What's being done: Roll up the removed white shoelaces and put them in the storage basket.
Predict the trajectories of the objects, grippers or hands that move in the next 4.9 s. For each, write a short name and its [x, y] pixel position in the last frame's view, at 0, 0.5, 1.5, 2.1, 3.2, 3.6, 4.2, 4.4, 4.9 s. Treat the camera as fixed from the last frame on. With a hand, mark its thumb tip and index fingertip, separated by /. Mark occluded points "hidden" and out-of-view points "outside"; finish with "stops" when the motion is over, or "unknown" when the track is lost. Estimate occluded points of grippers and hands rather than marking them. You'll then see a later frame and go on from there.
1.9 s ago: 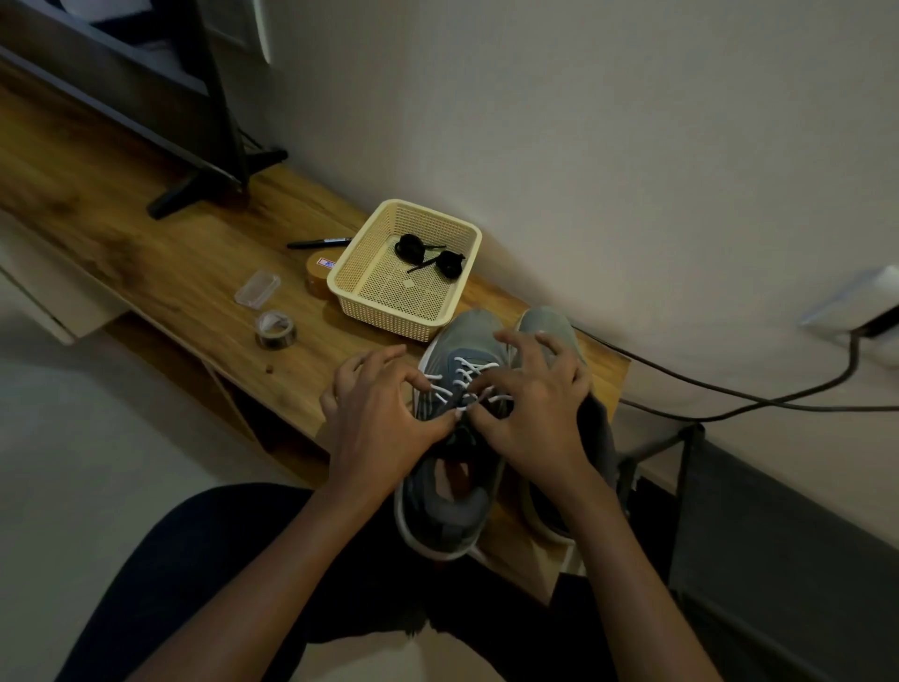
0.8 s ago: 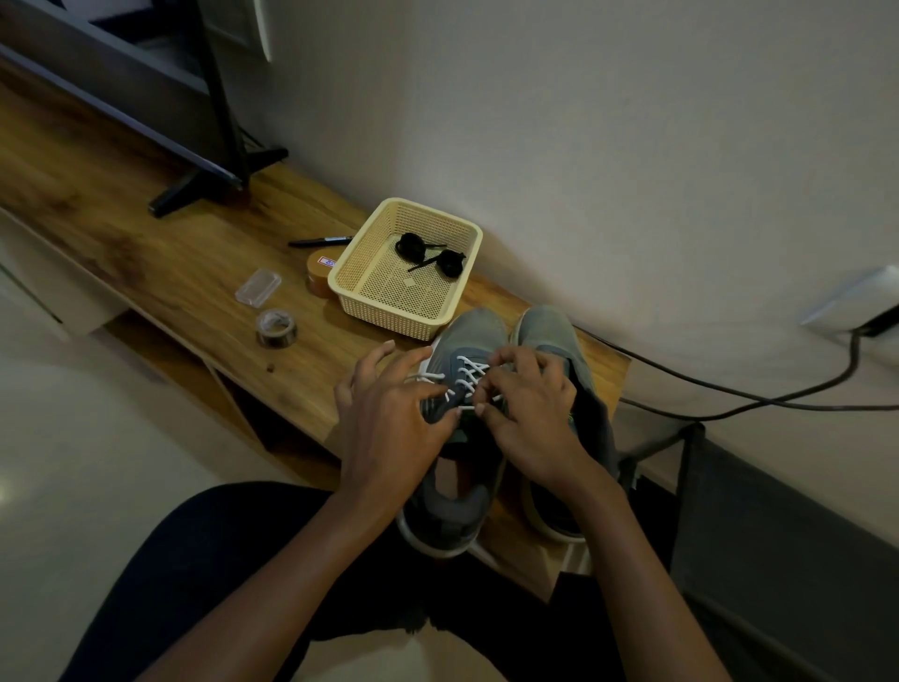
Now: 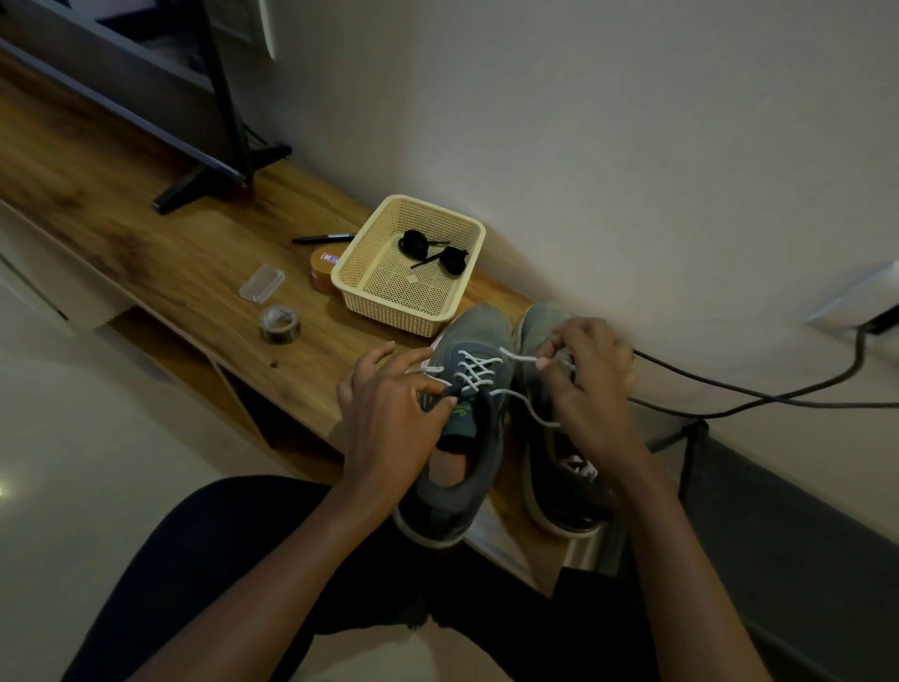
left hand: [453, 396]/[447, 384] [479, 379]/[482, 358] [483, 388]/[481, 384] [483, 396]/[483, 377] [473, 374]/[476, 347] [483, 390]/[479, 385] [489, 402]/[483, 386] [483, 382]/[479, 375] [485, 397]/[490, 377]
right hand: [540, 357]/[534, 355] [482, 390]/[494, 392] [493, 389]/[500, 402] [495, 388]/[500, 400] [497, 388]/[506, 392] [495, 386]/[499, 399] stops

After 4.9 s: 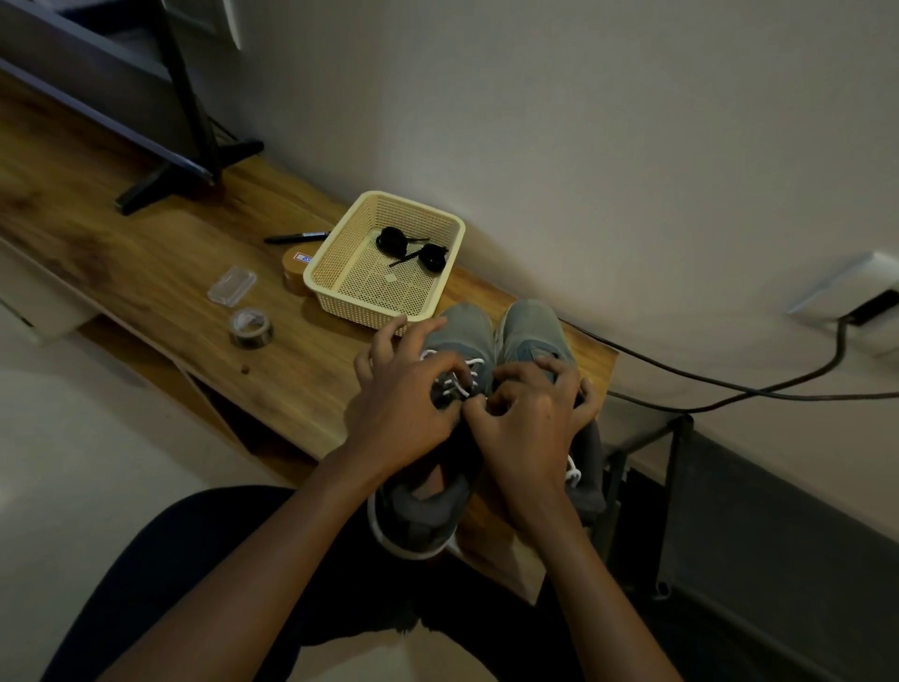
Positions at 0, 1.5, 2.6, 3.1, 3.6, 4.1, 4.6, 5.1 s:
white shoelace: [462, 374] [459, 375] [437, 373] stops
left hand: [465, 401]/[469, 380] [466, 397]/[462, 391] [418, 338]/[414, 324] [448, 395]/[429, 400] [444, 387]/[424, 396] [435, 382]/[415, 399] [435, 380]/[418, 388] [435, 380]/[418, 388]
right hand: [478, 391]/[481, 403] [472, 398]/[480, 396] [474, 369]/[470, 355] [460, 383]/[458, 377] [452, 399]/[448, 386] [455, 386]/[446, 366] [468, 371]/[464, 349] [477, 358]/[475, 353]

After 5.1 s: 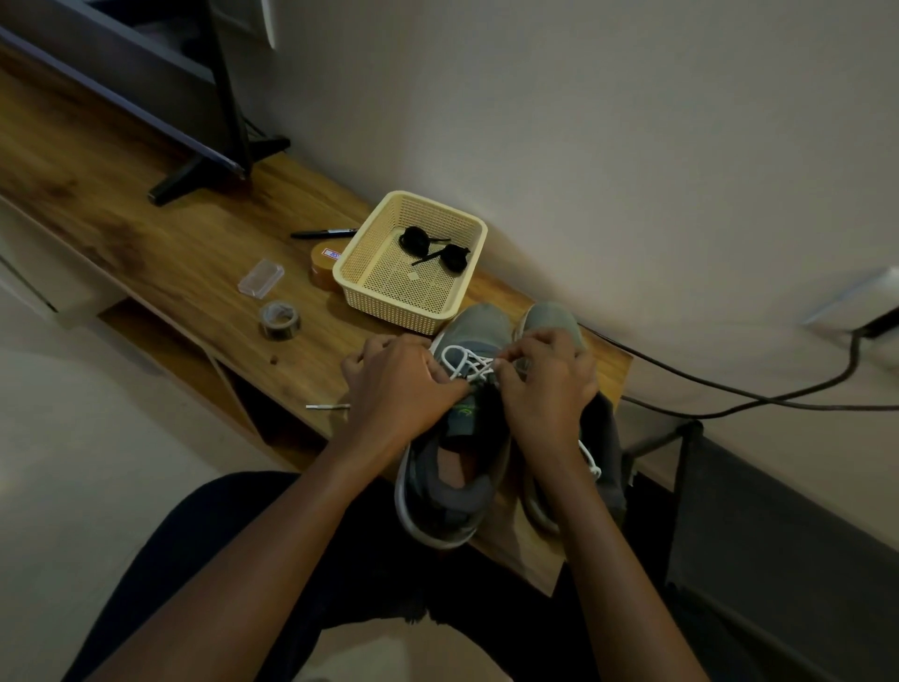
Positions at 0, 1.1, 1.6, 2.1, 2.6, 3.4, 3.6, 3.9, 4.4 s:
white shoelace: [468, 364] [468, 366] [466, 366] [456, 361] [469, 364] [478, 369] [480, 370] [493, 375] [497, 369]
left hand: [462, 376]/[445, 384] [465, 377]/[444, 386] [458, 372]/[450, 371] [410, 323]/[405, 295] [468, 387]/[449, 370] [462, 387]/[451, 382] [462, 385]/[456, 388] [476, 386]/[472, 359] [480, 385]/[486, 362]
right hand: [503, 357]/[501, 351] [490, 381]/[479, 370] [476, 376]/[477, 377] [473, 384]/[475, 380] [481, 377]/[480, 373] [515, 366]/[513, 377] [515, 362]/[521, 373] [578, 334]/[575, 319] [478, 398]/[505, 400]

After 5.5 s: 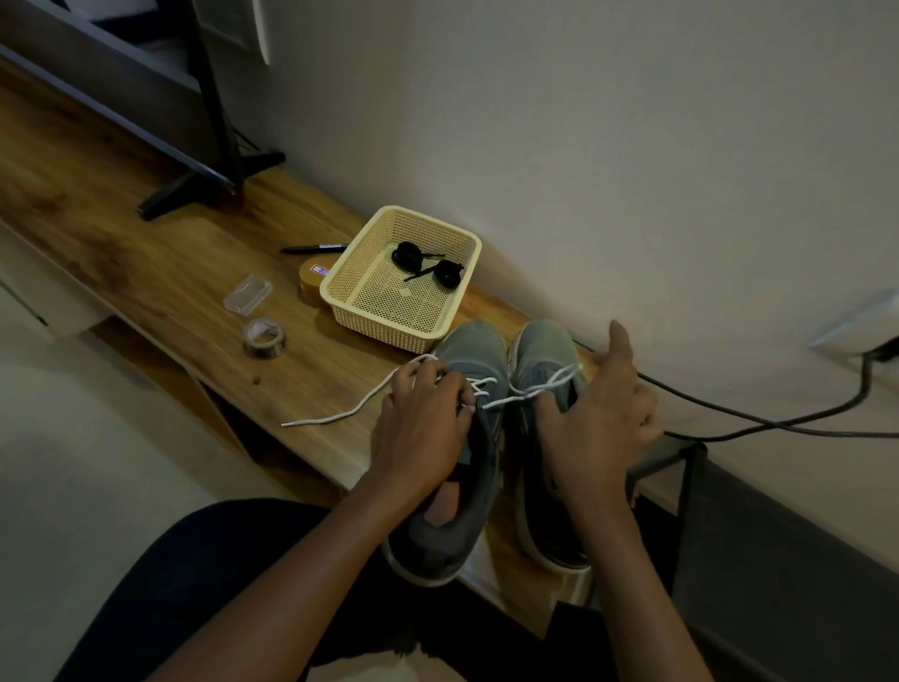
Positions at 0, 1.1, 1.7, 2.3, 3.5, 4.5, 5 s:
right hand: [546, 387]/[617, 327] [493, 416]/[501, 429] [493, 416]/[501, 428] [494, 412]/[506, 415] [496, 414]/[504, 420] [495, 412]/[503, 434] [491, 414]/[508, 439]

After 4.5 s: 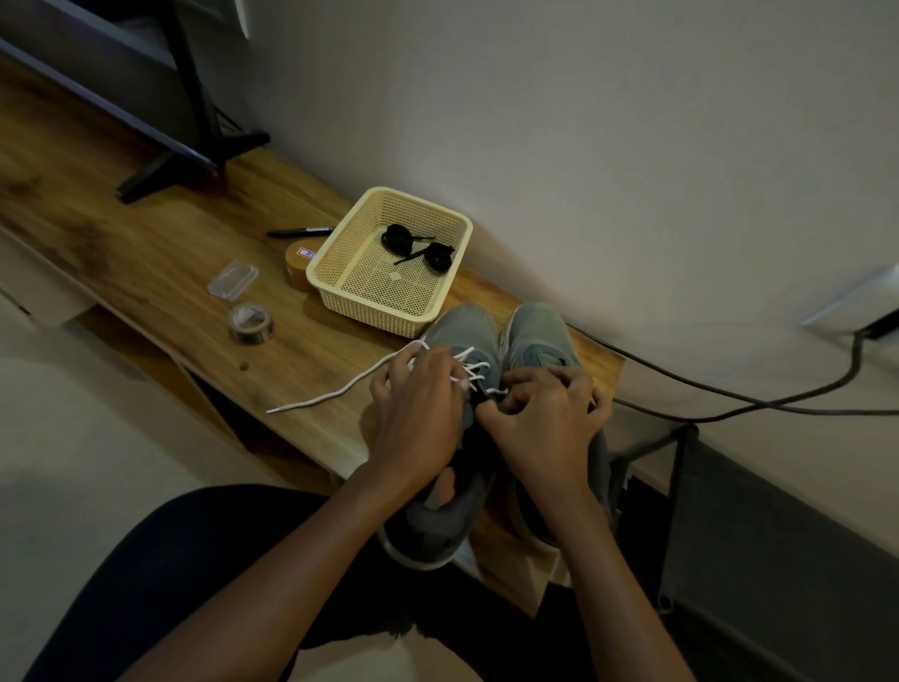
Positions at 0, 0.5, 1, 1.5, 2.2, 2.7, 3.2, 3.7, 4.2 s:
white shoelace: [469, 370] [465, 366] [470, 369] [464, 371] [463, 370] [459, 369] [419, 352] [426, 359] [432, 362]
left hand: [461, 372]/[463, 368] [472, 384]/[468, 376] [466, 385]/[472, 365] [448, 363]/[453, 366] [469, 390]/[471, 376] [468, 384]/[469, 381] [275, 270]/[281, 262] [420, 353]/[417, 327] [443, 397]/[438, 377]
right hand: [486, 394]/[494, 416] [481, 396]/[498, 421] [484, 395]/[497, 419] [486, 396]/[498, 417] [481, 394]/[487, 402] [483, 393]/[483, 413] [495, 368]/[498, 386] [461, 373]/[459, 358] [480, 363]/[473, 358]

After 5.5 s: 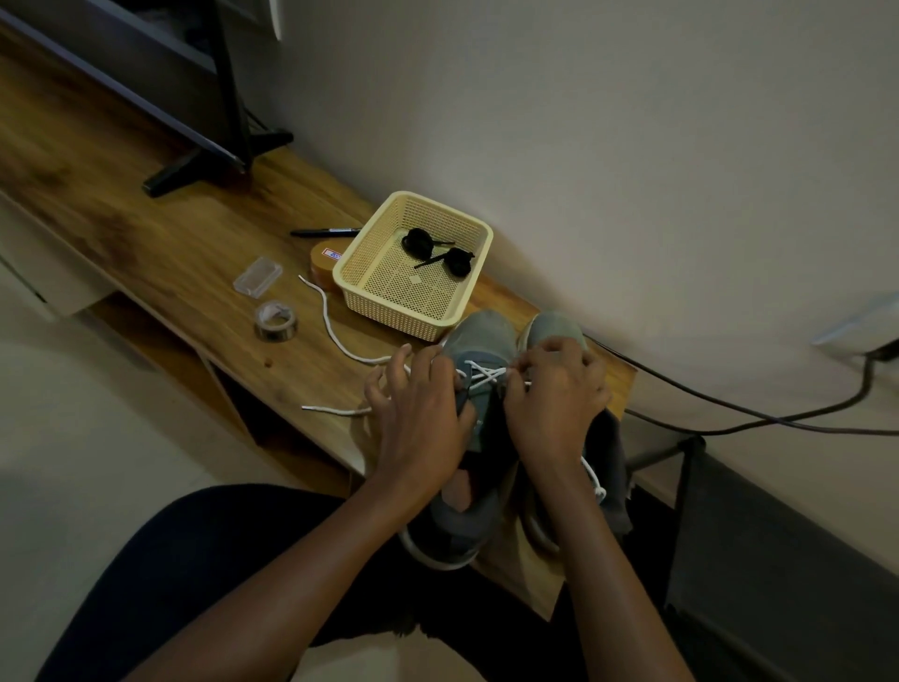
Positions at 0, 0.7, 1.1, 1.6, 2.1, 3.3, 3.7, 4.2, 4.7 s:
left hand: [467, 395]/[455, 374] [465, 393]/[456, 378] [466, 391]/[455, 372] [465, 392]/[454, 374] [467, 388]/[454, 377] [471, 395]/[424, 346] [467, 394]/[423, 352] [467, 395]/[435, 365] [460, 391]/[445, 371]
right hand: [518, 369]/[516, 365] [512, 370]/[511, 357] [507, 376]/[502, 371] [496, 384]/[490, 380] [488, 386]/[485, 378] [486, 388]/[484, 383] [519, 368]/[518, 358] [492, 383]/[489, 378] [500, 381]/[494, 376]

